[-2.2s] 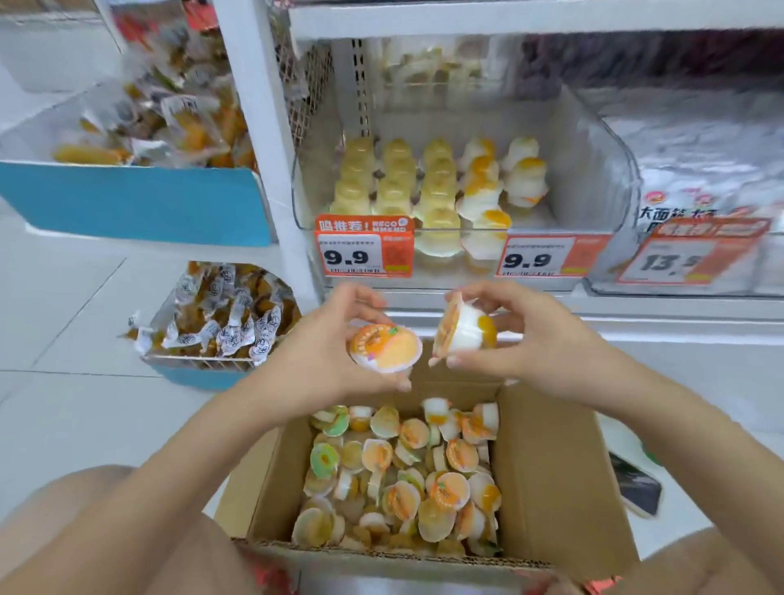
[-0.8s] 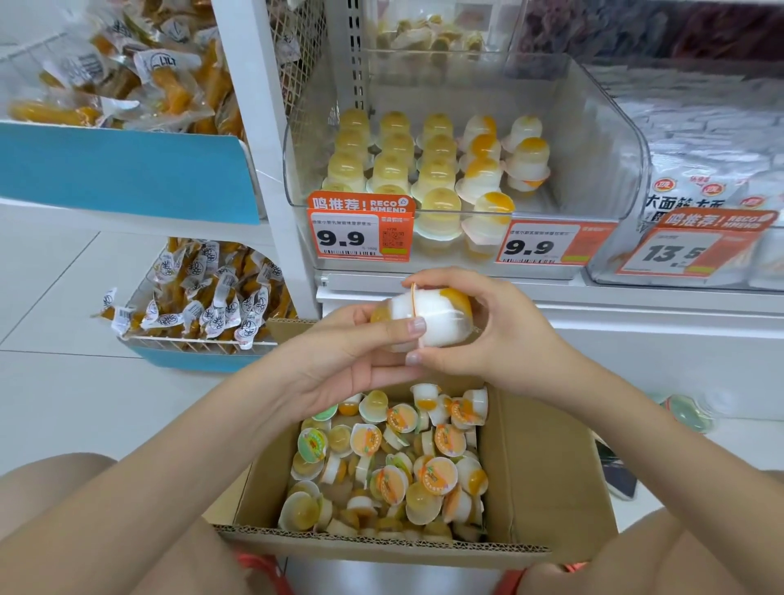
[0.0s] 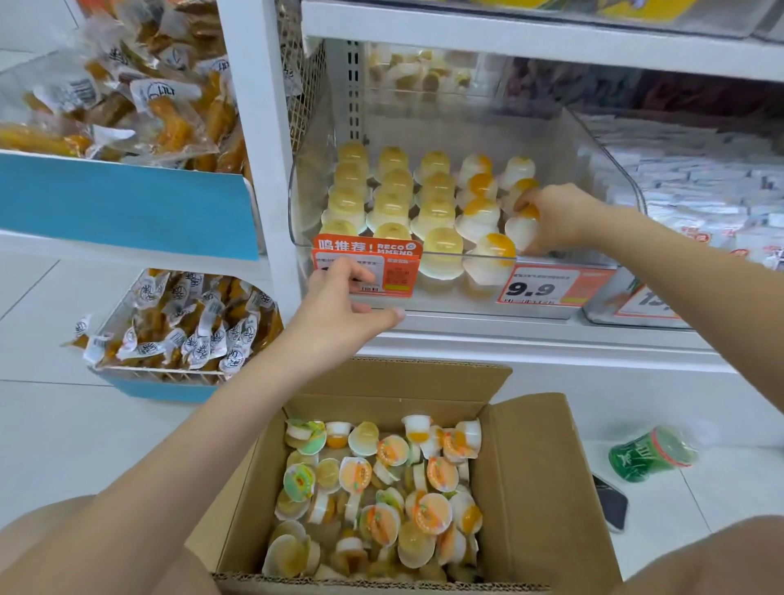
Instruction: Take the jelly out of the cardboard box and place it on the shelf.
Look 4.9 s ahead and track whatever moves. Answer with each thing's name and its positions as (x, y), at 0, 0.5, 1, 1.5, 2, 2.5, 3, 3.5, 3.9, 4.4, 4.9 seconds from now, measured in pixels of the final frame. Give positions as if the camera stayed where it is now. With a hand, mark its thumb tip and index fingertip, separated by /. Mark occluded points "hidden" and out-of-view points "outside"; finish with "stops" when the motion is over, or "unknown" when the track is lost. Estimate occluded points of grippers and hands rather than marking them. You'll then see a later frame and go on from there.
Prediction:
white and orange jelly cup: (418, 427) (418, 427) (418, 427) (418, 427) (413, 426) (437, 417) (421, 439) (523, 289) (546, 240) hidden hidden
white and orange jelly cup: (464, 438) (464, 438) (464, 438) (452, 442) (457, 437) (479, 397) (465, 423) (581, 276) (565, 212) (545, 243) (541, 244)
left hand: (403, 304)/(375, 275) (402, 307)/(374, 273) (378, 440)/(384, 415) (418, 448)/(406, 429) (424, 441)/(405, 418) (450, 422)/(444, 371) (443, 418)/(443, 391) (392, 339)/(404, 349) (390, 341)/(374, 313) (393, 332)/(380, 303) (409, 325)/(396, 292)
right hand: (513, 243)/(517, 215) (519, 245)/(515, 199) (485, 425)/(471, 392) (471, 441)/(453, 419) (456, 445)/(449, 422) (475, 437)/(478, 366) (433, 485)/(422, 379) (516, 325)/(537, 244) (565, 253)/(535, 204) (547, 255)/(519, 252) (544, 251)/(512, 253)

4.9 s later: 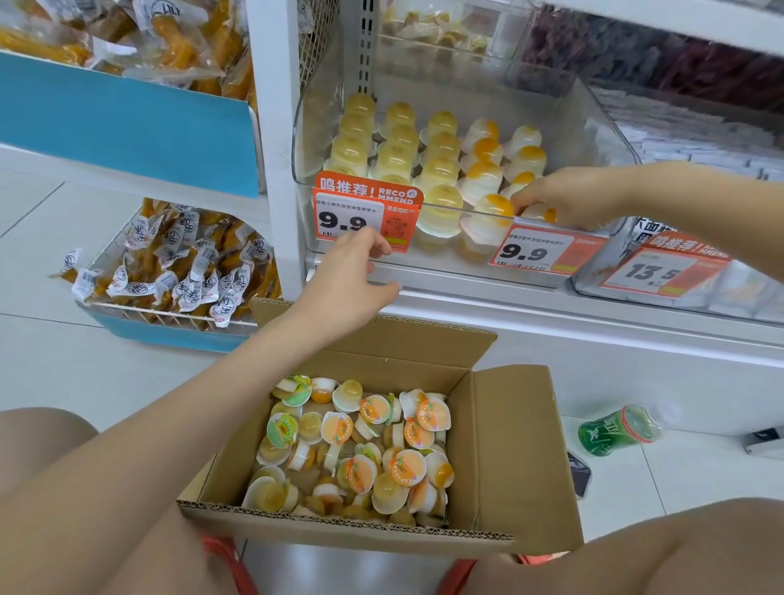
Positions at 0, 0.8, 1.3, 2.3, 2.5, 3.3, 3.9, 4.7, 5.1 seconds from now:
yellow jelly cup with green lid: (348, 395) (348, 395) (348, 395) (347, 384) (359, 363) (403, 315) (393, 274) hidden hidden
yellow jelly cup with green lid: hidden hidden (367, 425) (375, 418) (390, 394) (448, 312) (444, 272) (392, 76) (382, 93)
left hand: (403, 276)/(393, 244) (374, 377)/(368, 345) (318, 440)/(329, 414) (356, 383)/(340, 390) (356, 353)/(364, 369) (425, 309)/(435, 308) (414, 249)/(424, 256) (324, 247)/(344, 207) (305, 247)/(341, 204)
right hand: (541, 221)/(510, 221) (481, 324)/(475, 293) (390, 448)/(380, 411) (361, 433)/(377, 405) (374, 412)/(382, 385) (415, 351)/(414, 274) (407, 297)/(410, 234) (377, 110)/(383, 58) (371, 125)/(378, 71)

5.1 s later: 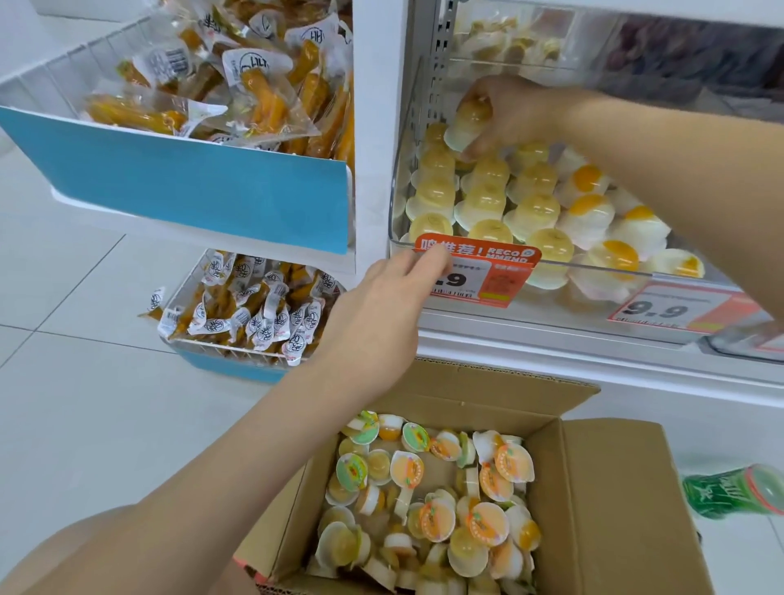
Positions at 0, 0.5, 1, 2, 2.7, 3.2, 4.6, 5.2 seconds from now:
yellow jelly cup with green lid: (352, 471) (352, 471) hidden hidden (458, 393) (534, 461) hidden hidden
yellow jelly cup with green lid: (415, 438) (415, 438) (415, 438) (411, 433) (509, 411) (643, 497) (475, 136) (466, 150)
left hand: (397, 307)/(440, 262) (408, 325)/(441, 272) (370, 496)/(393, 468) (366, 479)/(364, 458) (482, 446)/(479, 377) (605, 540)/(551, 432) (442, 315)/(440, 268) (440, 314)/(441, 270)
right hand: (456, 160)/(463, 99) (474, 153)/(486, 96) (491, 513)/(479, 486) (395, 439)/(418, 427) (482, 439)/(494, 379) (583, 548)/(553, 409) (454, 171)/(471, 100) (455, 184)/(471, 119)

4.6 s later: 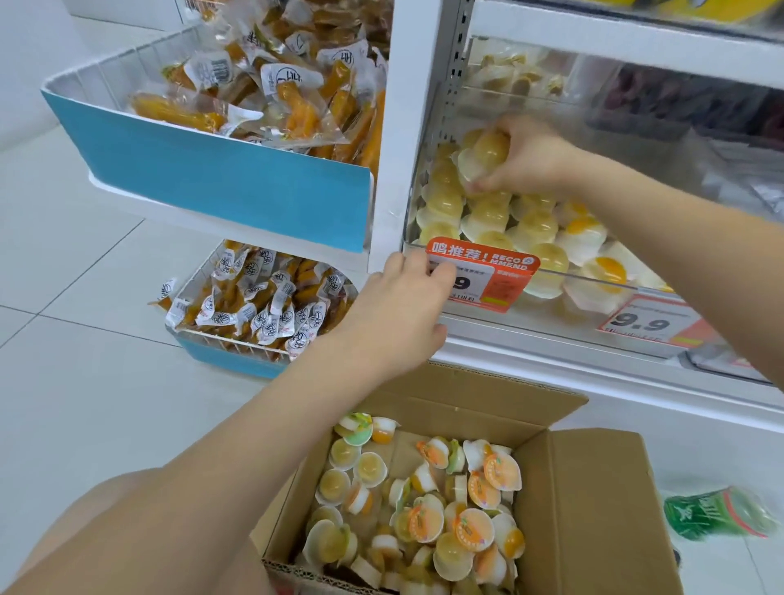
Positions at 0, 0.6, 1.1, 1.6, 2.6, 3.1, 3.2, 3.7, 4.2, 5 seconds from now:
yellow jelly cup with green lid: (484, 157) (475, 168) (471, 174) (478, 177) hidden hidden hidden hidden (482, 176) (482, 176)
yellow jelly cup with green lid: (370, 469) (370, 469) (370, 469) (370, 469) (370, 469) (370, 469) (375, 465) (394, 464) (494, 409) (548, 403)
yellow jelly cup with green lid: (399, 492) (399, 492) (399, 492) (399, 492) (399, 492) (399, 492) (395, 489) (423, 465) (550, 390) (625, 412)
left hand: (447, 314)/(447, 271) (444, 313)/(447, 273) (444, 315)/(448, 273) (451, 326)/(459, 276) (352, 511)/(364, 484) (355, 470)/(360, 448) (371, 475)/(365, 456) (397, 483)/(400, 453) (515, 419)/(515, 401) (612, 441)/(603, 419)
right hand: (463, 186)/(482, 125) (463, 198)/(481, 142) (467, 200)/(489, 137) (485, 194)/(474, 153) (463, 504)/(453, 469) (395, 489)/(399, 460) (392, 499)/(389, 472) (421, 457)/(423, 463) (567, 373)/(552, 358) (589, 463)/(551, 354)

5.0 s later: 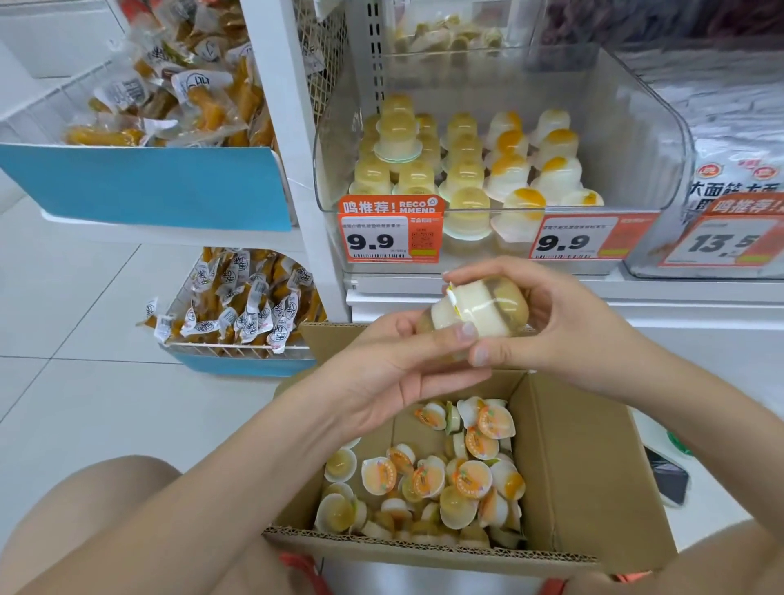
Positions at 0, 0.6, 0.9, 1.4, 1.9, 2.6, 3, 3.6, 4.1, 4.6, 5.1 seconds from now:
yellow jelly cup with green lid: (441, 321) (451, 125) hidden hidden hidden hidden hidden hidden hidden hidden hidden
yellow jelly cup with green lid: (490, 309) (512, 114) (400, 145) (385, 168) stops
yellow jelly cup with green lid: (339, 465) (339, 465) (339, 465) (339, 465) (339, 465) (339, 465) (346, 462) (344, 458) (348, 444) (344, 441) (383, 341)
yellow jelly cup with green lid: (355, 409) (355, 409) (355, 409) (355, 409) (355, 409) (355, 409) (355, 409) (355, 409) (353, 412) (374, 424) (426, 335)
left hand: (490, 340)/(499, 329) (416, 268)/(400, 248) (404, 270)/(392, 244) (415, 267)/(409, 238) (407, 292)/(404, 261) (335, 461)/(347, 450) (342, 456)/(343, 446) (346, 460)/(340, 451) (335, 448)/(347, 435) (330, 439)/(349, 431) (405, 328)/(426, 326)
right hand: (462, 361)/(442, 278) (456, 160)/(485, 89) (387, 182)/(391, 126) (385, 204)/(371, 152) (400, 159)/(389, 100) (447, 468)/(431, 436) (409, 470)/(400, 439) (368, 426)/(372, 404) (361, 422)/(350, 400) (363, 437)/(368, 408) (408, 375)/(402, 317)

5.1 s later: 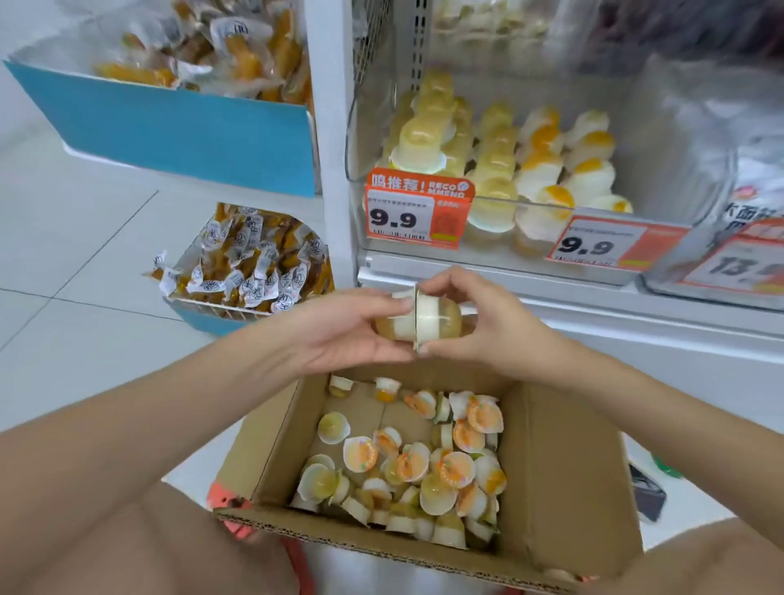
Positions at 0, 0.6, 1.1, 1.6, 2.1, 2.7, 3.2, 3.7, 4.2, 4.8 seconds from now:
yellow jelly cup with green lid: (396, 318) (451, 287) (499, 90) hidden hidden hidden hidden hidden hidden hidden
yellow jelly cup with green lid: (439, 318) (501, 285) (532, 78) hidden hidden (488, 99) stops
yellow jelly cup with green lid: (318, 467) (318, 467) (318, 467) (318, 467) (318, 467) (318, 467) (318, 467) (337, 437) (363, 396) (440, 326)
yellow jelly cup with green lid: hidden hidden hidden hidden hidden hidden hidden (362, 496) (407, 410) (488, 318)
left hand: (420, 307)/(440, 310) (488, 283)/(497, 280) (417, 249)/(413, 220) unknown
right hand: (415, 355)/(417, 297) (467, 325)/(458, 243) (487, 100)/(522, 60) unknown

